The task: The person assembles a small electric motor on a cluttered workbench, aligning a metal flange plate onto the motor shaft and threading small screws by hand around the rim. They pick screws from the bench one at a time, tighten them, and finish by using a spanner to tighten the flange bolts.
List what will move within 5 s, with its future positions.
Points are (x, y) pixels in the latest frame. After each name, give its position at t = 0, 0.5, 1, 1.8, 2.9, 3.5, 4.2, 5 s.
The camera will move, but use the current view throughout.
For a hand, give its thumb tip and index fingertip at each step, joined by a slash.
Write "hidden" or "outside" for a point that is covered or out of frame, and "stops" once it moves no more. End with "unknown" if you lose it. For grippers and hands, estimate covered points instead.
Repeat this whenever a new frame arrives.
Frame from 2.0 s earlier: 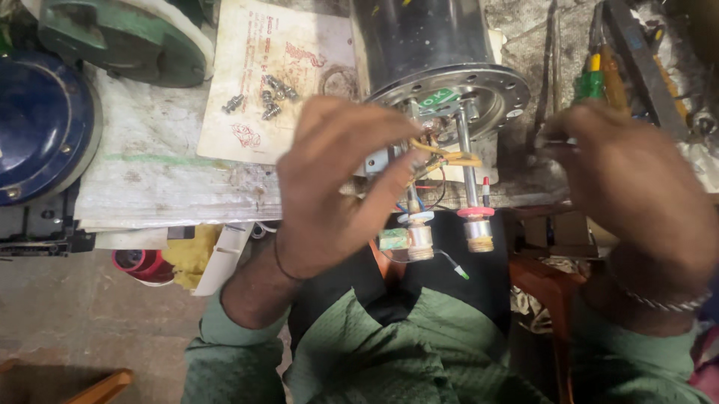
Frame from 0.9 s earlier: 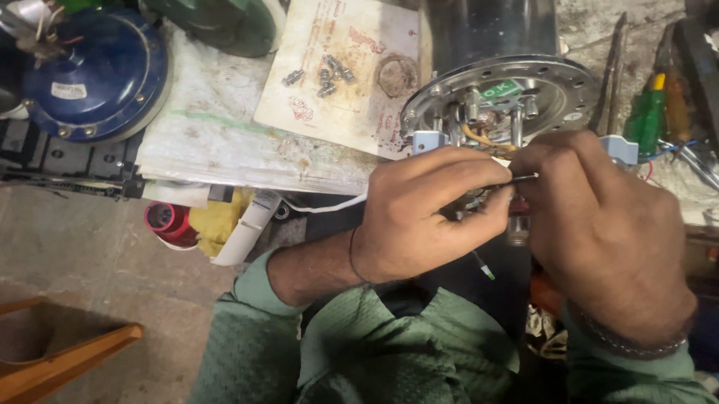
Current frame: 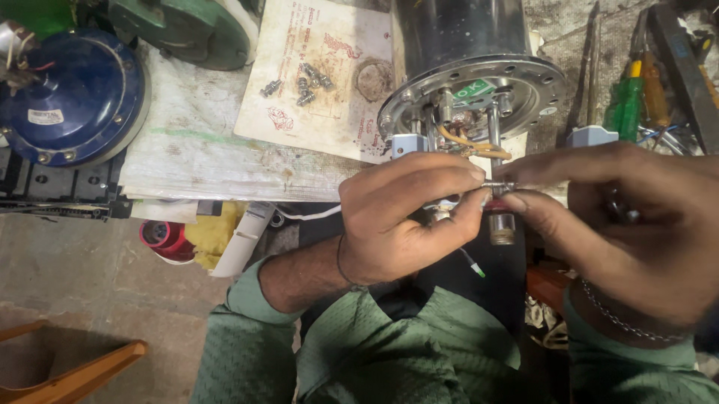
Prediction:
black metal cylinder assembly with flange, pipes and wires: (471, 94) (471, 94) (471, 94) (471, 94) (471, 94) (487, 89) (492, 88) (479, 93)
small steel bolt: (495, 184) (492, 190) (488, 202) (302, 100) hidden (321, 110) stops
steel spanner: (624, 210) hidden hidden hidden hidden (653, 97) (668, 98) (684, 61)
left hand: (481, 193)/(474, 176) (483, 203)/(481, 185) (481, 215)/(497, 176) (289, 104)/(282, 105) (378, 141)/(374, 97) (391, 134)/(388, 109) (412, 109)/(400, 96) (409, 111)/(402, 89)
right hand: (534, 208)/(523, 163) (523, 222)/(504, 186) (523, 223)/(502, 198) (537, 141)/(561, 62) (546, 122)/(567, 67) (587, 90)/(596, 72) (580, 86)/(596, 69) (628, 93)/(628, 26)

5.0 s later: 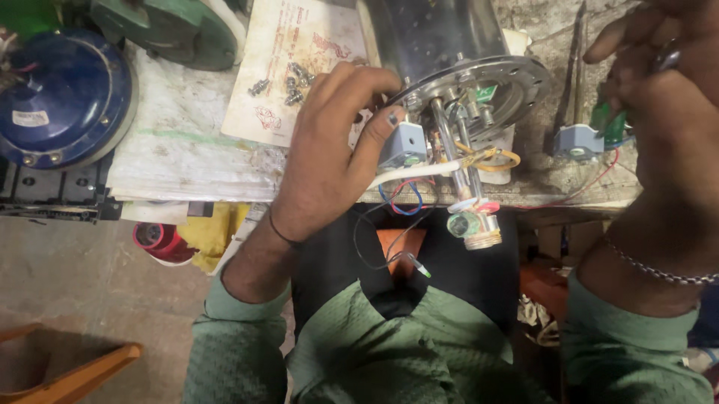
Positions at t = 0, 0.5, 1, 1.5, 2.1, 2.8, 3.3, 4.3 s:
black metal cylinder assembly with flange, pipes and wires: (463, 92) (460, 89) (457, 91) (453, 92) stops
steel spanner: (668, 59) (638, 89) (587, 44) (560, 64) (515, 99) (490, 112) (623, 52) (516, 79)
left hand: (398, 111)/(390, 88) (410, 108)/(440, 62) (412, 118)/(441, 70) (399, 120)/(431, 73) (397, 110)/(429, 65) stops
right hand: (614, 92)/(613, 25) (660, 84)/(683, 19) (608, 50)/(620, 20) (588, 60)/(596, 58) (510, 103)/(517, 90) (483, 129)/(492, 105) (574, 72)/(596, 58) (539, 77)/(556, 76)

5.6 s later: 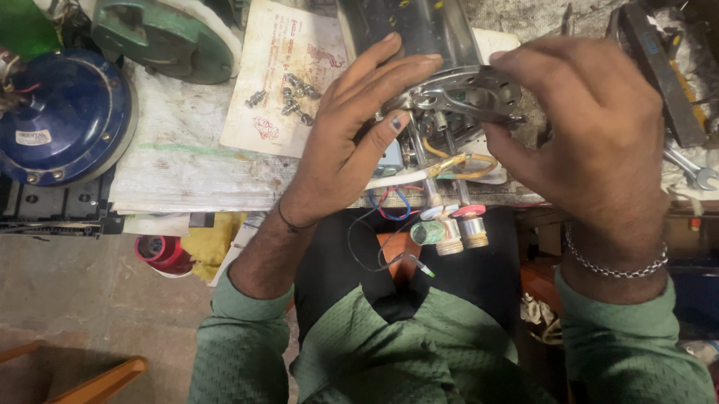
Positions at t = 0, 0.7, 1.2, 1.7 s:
steel spanner: (472, 109) (473, 95) (489, 87) (491, 64)
right hand: (490, 113)/(506, 70) (516, 96)/(492, 76) (523, 95)/(533, 83) (531, 43)/(543, 27)

